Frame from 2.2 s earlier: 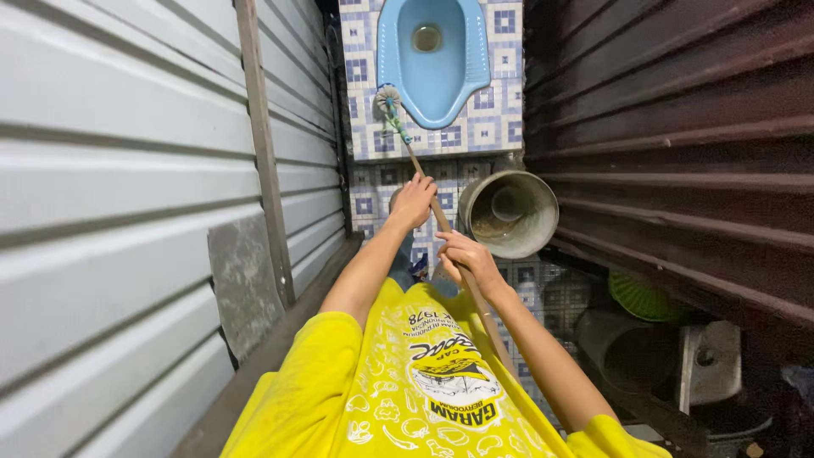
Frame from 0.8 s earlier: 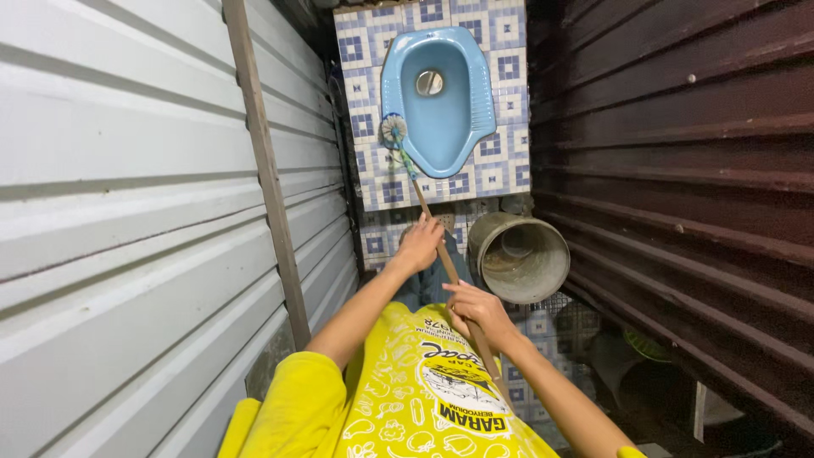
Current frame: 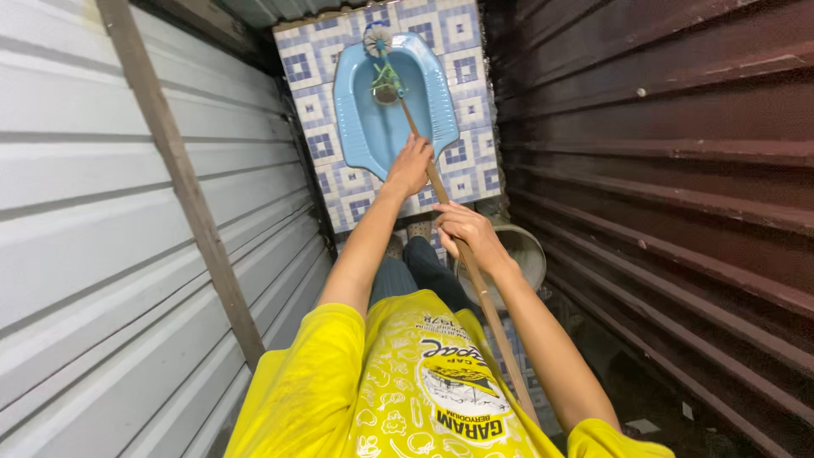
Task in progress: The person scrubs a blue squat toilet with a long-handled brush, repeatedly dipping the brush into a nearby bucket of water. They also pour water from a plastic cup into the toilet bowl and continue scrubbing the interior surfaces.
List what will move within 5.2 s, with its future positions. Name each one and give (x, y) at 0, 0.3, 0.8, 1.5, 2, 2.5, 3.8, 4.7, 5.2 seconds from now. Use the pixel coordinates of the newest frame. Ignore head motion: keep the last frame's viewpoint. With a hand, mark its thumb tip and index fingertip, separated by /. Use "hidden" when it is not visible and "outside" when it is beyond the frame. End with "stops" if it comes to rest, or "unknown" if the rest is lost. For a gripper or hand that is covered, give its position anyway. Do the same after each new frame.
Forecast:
long-handled wooden toilet brush: (445, 206) (475, 219) (483, 235) (477, 247) (472, 239) (468, 255) (416, 262) (445, 392) (513, 438)
left hand: (427, 166)/(430, 155) (460, 188)/(466, 173) (470, 205)/(474, 190) (461, 216)/(471, 205) (456, 220)/(467, 209) (461, 247)/(467, 236) (406, 248)/(409, 233) (435, 359)/(441, 344) (485, 379)/(487, 372)
right hand: (442, 234)/(447, 236) (475, 255)/(478, 258) (485, 271)/(488, 276) (482, 305)/(492, 299) (472, 306)/(488, 302) (482, 342)/(480, 328) (447, 342)/(450, 327) outside outside

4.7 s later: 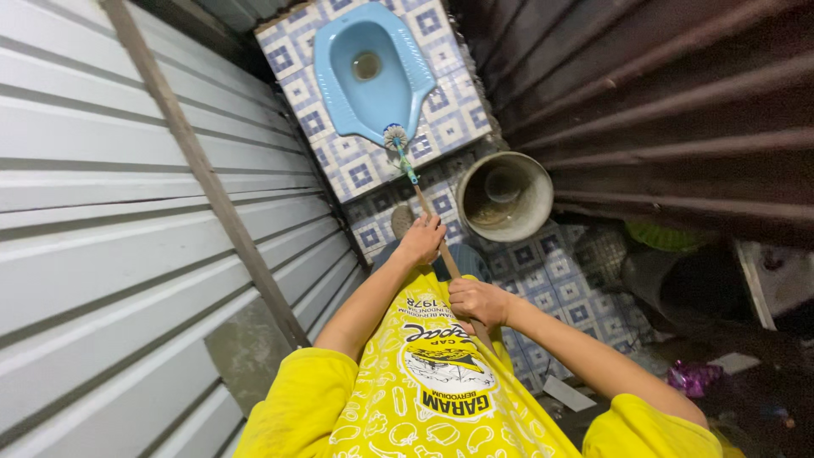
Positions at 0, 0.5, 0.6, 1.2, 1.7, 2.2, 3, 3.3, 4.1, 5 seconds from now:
long-handled wooden toilet brush: (446, 257) (605, 331) (649, 362) (705, 430) outside outside outside outside outside outside
left hand: (437, 245)/(440, 230) (492, 259)/(493, 253) (507, 267)/(507, 263) (521, 302)/(521, 296) (553, 325)/(557, 320) (592, 358)/(597, 353) (493, 386)/(475, 377) (466, 405)/(444, 406) (456, 377)/(433, 376) (467, 379)/(447, 375)
right hand: (462, 328)/(466, 314) (557, 331)/(545, 320) (587, 343)/(564, 332) (595, 363)/(601, 360) (659, 404)/(649, 386) (718, 417)/(699, 403) (598, 352)/(590, 345) (527, 326)/(531, 319) (476, 323)/(481, 322) (471, 338)/(469, 325)

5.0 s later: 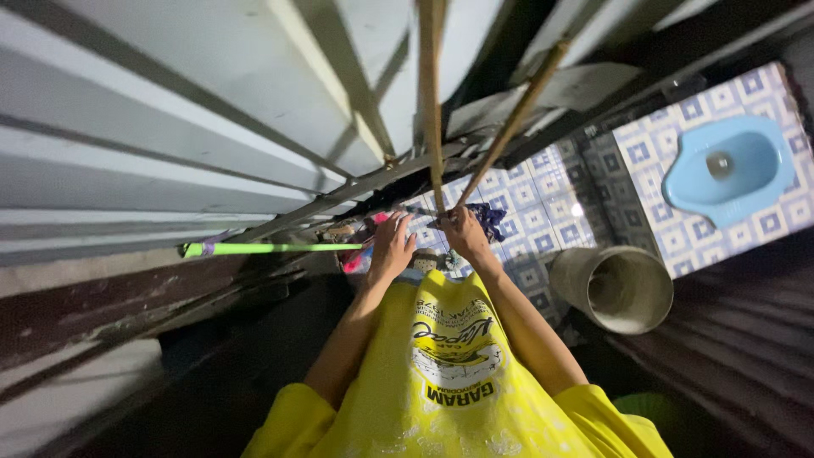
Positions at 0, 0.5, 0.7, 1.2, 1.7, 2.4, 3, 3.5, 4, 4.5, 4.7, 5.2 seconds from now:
long-handled wooden toilet brush: (434, 140) (343, 192) (343, 192) (343, 192) (343, 192) hidden hidden hidden hidden hidden hidden hidden
clear plastic cup: (604, 288) (604, 288) (604, 288) (604, 288) (604, 288) (604, 288) (604, 288) (604, 288) (604, 288) (557, 161) (554, 163) (586, 155)
left hand: (414, 235)/(408, 214) (409, 252)/(406, 236) (429, 261)/(428, 241) (454, 289)/(458, 268) (502, 219)/(504, 197) (597, 70)/(607, 48) (637, 81)/(651, 72) (592, 139)/(592, 131) (561, 148)/(551, 147) (551, 149)/(540, 149) (557, 148)/(545, 147) (576, 145)/(575, 134)
right hand: (446, 221)/(453, 215) (510, 264)/(493, 261) (531, 293)/(515, 286) (534, 349)/(525, 337) (592, 270)/(583, 260) (647, 145)/(636, 143) (624, 161)/(616, 157) (596, 167)/(588, 169) (566, 170)/(556, 171) (551, 172)/(549, 176) (544, 172)/(544, 176) (581, 167)/(585, 170)

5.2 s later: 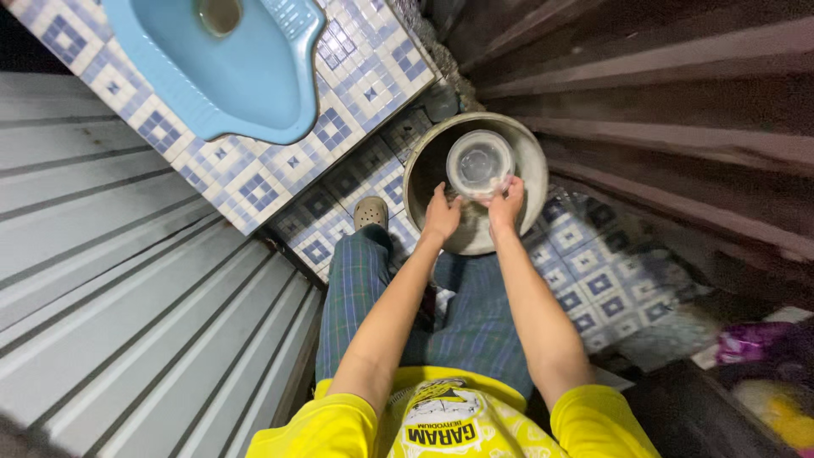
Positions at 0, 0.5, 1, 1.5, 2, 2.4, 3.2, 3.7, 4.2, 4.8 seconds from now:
clear plastic cup: (480, 164) (460, 143) (359, 170) (267, 202) (365, 156) (395, 105) (361, 89) (210, 80) (284, 221) (282, 70)
left hand: (459, 196)/(441, 179) (424, 173)/(414, 165) (317, 204)/(306, 199) (243, 248)/(235, 248) (327, 192)/(318, 187) (358, 130)/(347, 126) (327, 115)/(316, 112) (198, 130)/(187, 133) (271, 251)/(260, 251) (272, 115)/(261, 111)
right hand: (495, 184)/(503, 178) (479, 173)/(487, 161) (365, 198)/(371, 181) (265, 219)/(270, 205) (369, 174)/(378, 157) (409, 115)/(420, 104) (373, 88)/(384, 80) (220, 82)/(233, 64) (293, 218)/(302, 206) (305, 83)/(308, 83)

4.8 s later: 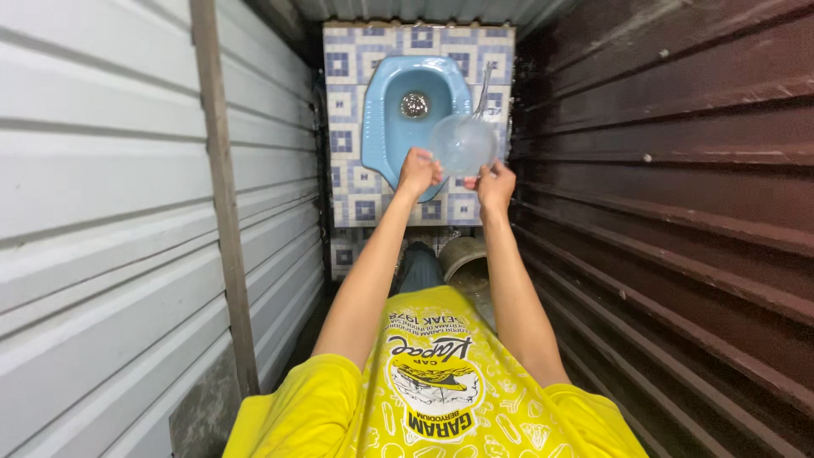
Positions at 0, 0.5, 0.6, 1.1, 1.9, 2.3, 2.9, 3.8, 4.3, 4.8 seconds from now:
clear plastic cup: (462, 145) (457, 201) (460, 170) (430, 203) (446, 247) (469, 281) (511, 281) stops
left hand: (436, 162)/(429, 154) (448, 203)/(448, 201) (439, 173)/(439, 171) (412, 209)/(406, 201) (428, 277)/(425, 270) (470, 314)/(470, 305) (504, 345)/(510, 323) (550, 341)/(561, 319) (552, 347)/(560, 323) (549, 350)/(551, 326)
right hand: (482, 167)/(480, 166) (481, 205)/(476, 202) (484, 176)/(482, 175) (450, 211)/(452, 205) (476, 294)/(476, 290) (506, 343)/(507, 338) (541, 384)/(542, 382) (577, 387)/(581, 377) (601, 399)/(615, 385) (622, 402)/(635, 385)

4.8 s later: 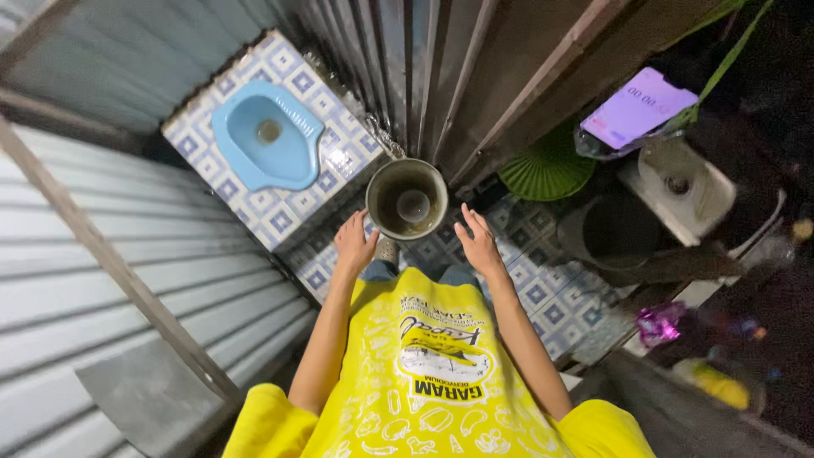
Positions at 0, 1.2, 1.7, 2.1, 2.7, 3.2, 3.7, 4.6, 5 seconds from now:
left hand: (379, 231)/(366, 209) (395, 418)/(371, 415) outside outside outside (322, 450)/(303, 451) (310, 431)/(291, 438) (297, 407)/(304, 409) (310, 440)/(311, 441)
right hand: (459, 228)/(466, 206) (445, 350)/(426, 347) (416, 390)/(401, 384) (382, 401)/(369, 392) (325, 436)/(315, 401) (321, 369)/(313, 359) (308, 379)/(307, 373) (334, 356)/(336, 351) (337, 361)/(335, 356)

